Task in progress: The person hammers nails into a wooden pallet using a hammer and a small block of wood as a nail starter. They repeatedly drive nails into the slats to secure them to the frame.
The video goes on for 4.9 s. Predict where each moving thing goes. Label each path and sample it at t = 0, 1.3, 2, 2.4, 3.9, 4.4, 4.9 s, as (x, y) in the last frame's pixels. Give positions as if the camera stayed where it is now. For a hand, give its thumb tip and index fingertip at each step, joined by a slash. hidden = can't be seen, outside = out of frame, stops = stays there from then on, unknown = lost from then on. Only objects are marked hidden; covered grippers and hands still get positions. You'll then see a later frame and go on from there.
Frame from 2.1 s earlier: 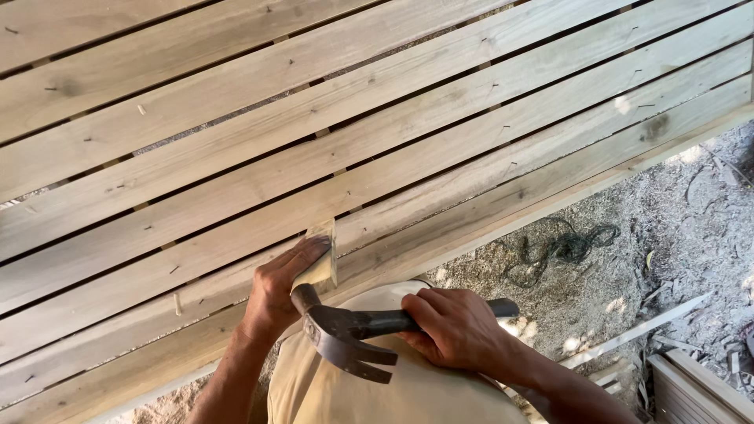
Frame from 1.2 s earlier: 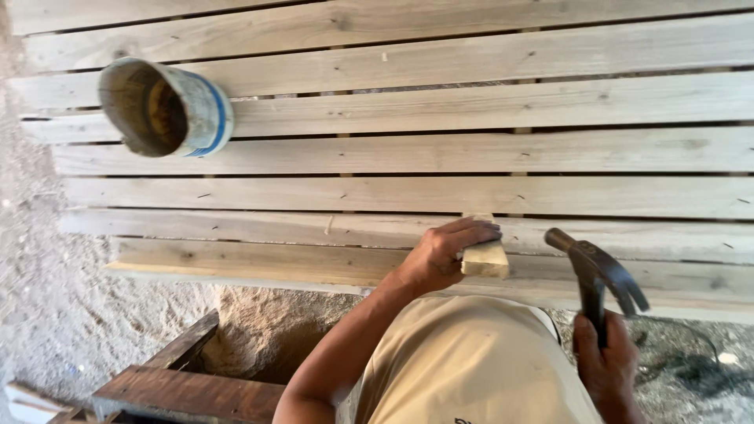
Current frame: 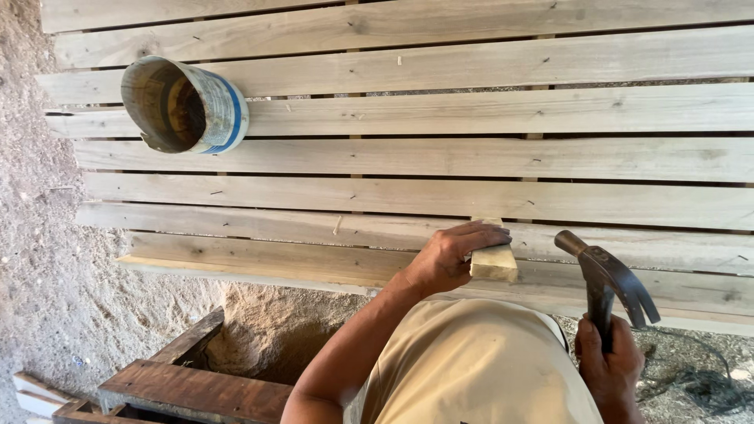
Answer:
claw hammer with black handle: (601, 297) (634, 328) (602, 268) (583, 241) (615, 285) stops
tapered wooden block: (492, 256) (494, 251) (494, 253) (500, 252) (504, 204) (507, 208) (483, 152)
left hand: (461, 256)/(506, 236) (506, 255)/(521, 229) (500, 259)/(521, 231) (492, 268)/(523, 235) (512, 229)/(527, 189) (517, 239)/(529, 192) (501, 160)/(510, 133)
right hand: (585, 321)/(588, 320) (621, 349)/(630, 342) (592, 297)/(606, 287) (582, 272)/(596, 270) (606, 303)/(616, 294) (608, 300)/(619, 284) (606, 298)/(613, 288)

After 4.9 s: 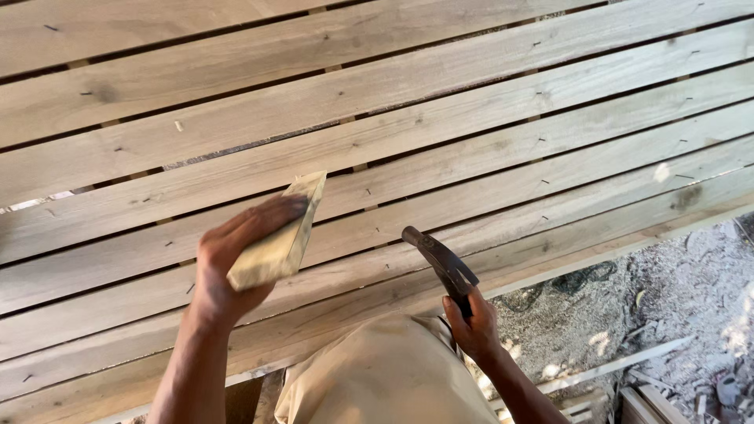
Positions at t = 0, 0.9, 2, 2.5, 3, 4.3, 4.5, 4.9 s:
claw hammer with black handle: (452, 279) (370, 371) (353, 343) (365, 288) (455, 248) (410, 218) (457, 246) (529, 320)
tapered wooden block: (280, 238) (303, 217) (309, 211) (322, 198) (323, 189) (319, 206) (309, 197) (50, 254)
left hand: (305, 238)/(302, 212) (305, 221)/(319, 185) (307, 205)/(319, 181) (314, 215)/(324, 178) (318, 194)/(331, 165) (311, 204)/(328, 172) (322, 201)/(326, 171) (244, 271)/(233, 241)
right hand: (448, 298)/(451, 286) (397, 371)/(406, 337) (383, 347)/(397, 324) (391, 324)/(405, 304) (450, 283)/(457, 261) (413, 241)/(423, 231) (446, 279)/(462, 255) (504, 324)/(505, 325)

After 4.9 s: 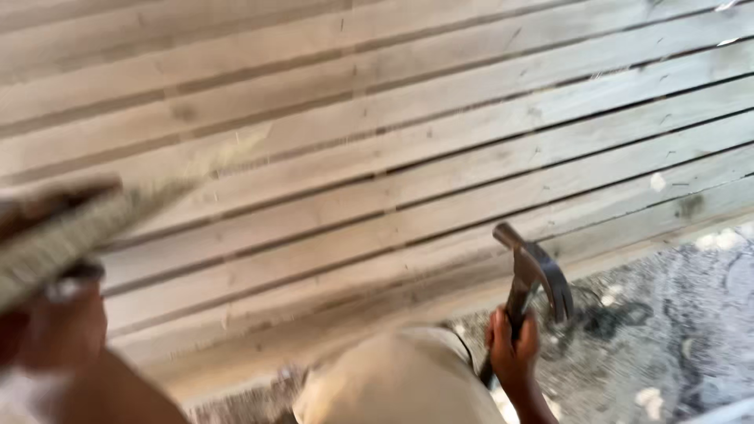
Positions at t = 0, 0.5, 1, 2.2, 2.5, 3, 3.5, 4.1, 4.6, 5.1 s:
claw hammer with black handle: (522, 289) (478, 292) (449, 300) (394, 348) outside outside (306, 419) outside (304, 407) (367, 332)
tapered wooden block: (94, 230) (155, 337) (161, 400) (209, 351) (220, 343) (223, 335) (234, 335) stops
left hand: (241, 245)/(229, 219) (209, 307)/(192, 289) (192, 382)/(174, 359) (242, 362)/(226, 322) (243, 354)/(232, 314) (239, 344)/(233, 310) (244, 334)/(240, 310) (246, 336)/(244, 312) (254, 342)/(241, 309) (242, 337)/(245, 307)
right hand: (499, 296)/(501, 297) (470, 316)/(477, 319) (452, 323)/(458, 318) (389, 371)/(398, 366) outside/(355, 414) outside (339, 411)/(323, 388) outside (331, 418)/(335, 398) (372, 362)/(377, 356)

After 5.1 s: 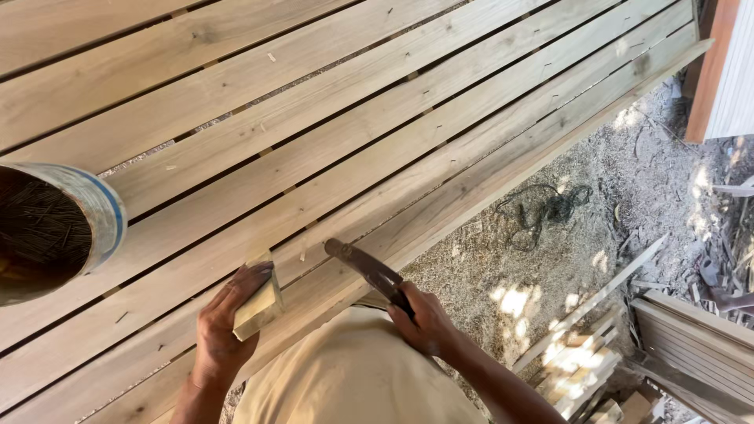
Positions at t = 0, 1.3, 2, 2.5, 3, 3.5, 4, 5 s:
claw hammer with black handle: (383, 283) (363, 225) (436, 248) (384, 297) outside outside outside (276, 380)
tapered wooden block: (258, 300) (263, 298) outside outside outside outside outside outside
left hand: (267, 304)/(265, 273) (268, 297)/(268, 268) (184, 412)/(154, 366) outside outside outside outside outside
right hand: (393, 307)/(396, 302) (365, 254)/(372, 237) (425, 268)/(422, 270) (379, 328)/(376, 326) outside outside outside (293, 403)/(302, 386)

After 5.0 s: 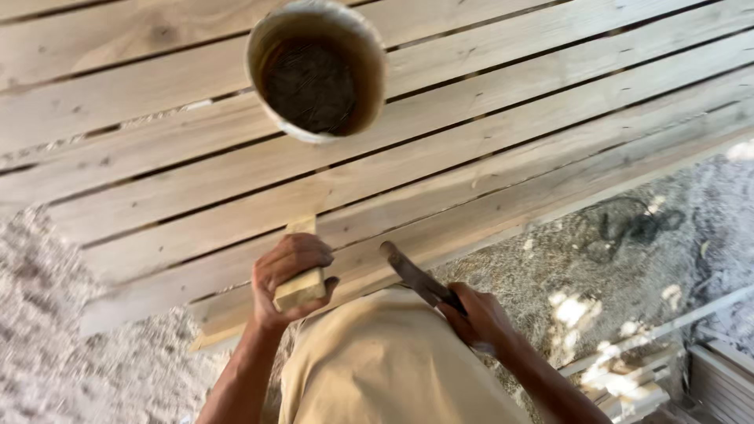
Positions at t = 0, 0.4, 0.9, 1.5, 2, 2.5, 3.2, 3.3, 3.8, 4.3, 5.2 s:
claw hammer with black handle: (426, 287) (424, 272) outside (375, 351) (407, 271) (434, 279) (431, 245) (441, 240) (474, 267) (457, 235) (479, 260)
tapered wooden block: (300, 271) (309, 284) (311, 286) (311, 285) (311, 296) (308, 286) (308, 284) (304, 277) (209, 353) (232, 198) (140, 75)
white and blue bucket of nails: (315, 71) (315, 71) (315, 71) (315, 71) (315, 71) (315, 71) (315, 71) (315, 71) (315, 71) (331, 104) (235, 11)
left hand: (338, 281)/(329, 263) (355, 292)/(338, 278) (349, 278)/(339, 274) (345, 288)/(335, 279) (346, 285)/(334, 278) (343, 282)/(333, 277) (340, 277)/(331, 271) (332, 274)/(327, 265) (252, 333)/(241, 332) (322, 188)/(314, 146) (190, 63)/(166, 53)
right hand: (443, 308)/(447, 299) (438, 298)/(442, 283) (440, 409)/(444, 384) (408, 350)/(416, 333) (413, 277)/(419, 258) (415, 274)/(419, 258) (432, 257)/(436, 247) (443, 268)/(445, 251) (464, 283)/(468, 286) (448, 262)/(450, 262) (472, 283)/(477, 281)

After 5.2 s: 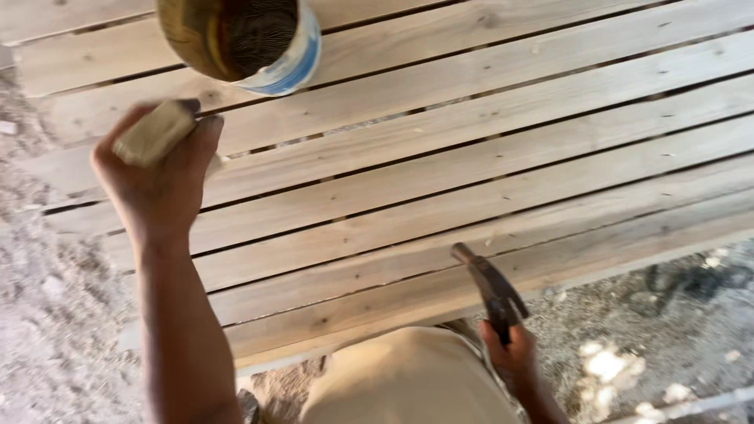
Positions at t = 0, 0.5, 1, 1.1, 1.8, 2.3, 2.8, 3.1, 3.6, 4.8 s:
claw hammer with black handle: (496, 304) (505, 304) (528, 268) (554, 269) (472, 272) (391, 271) (380, 260) (444, 297) (423, 343) (497, 355)
tapered wooden block: (165, 139) (220, 219) (319, 207) (324, 206) (213, 253) (169, 298) (187, 293) (153, 392) (220, 403) (213, 308)
left hand: (209, 126)/(190, 118) (259, 216)/(249, 202) (359, 201)/(349, 195) (360, 202)/(353, 193) (294, 248)/(287, 241) (208, 274)/(194, 272) (229, 273)/(216, 267) (213, 358)/(201, 355) (263, 388)/(255, 379) (280, 296)/(280, 275)
right hand: (486, 328)/(492, 326) (493, 323)/(501, 308) (513, 296)/(511, 299) (531, 294)/(527, 294) (464, 302)/(469, 299) (396, 308)/(405, 298) (382, 294)/(392, 287) (442, 328)/(450, 320) (407, 349)/(415, 334) (483, 372)/(491, 373)

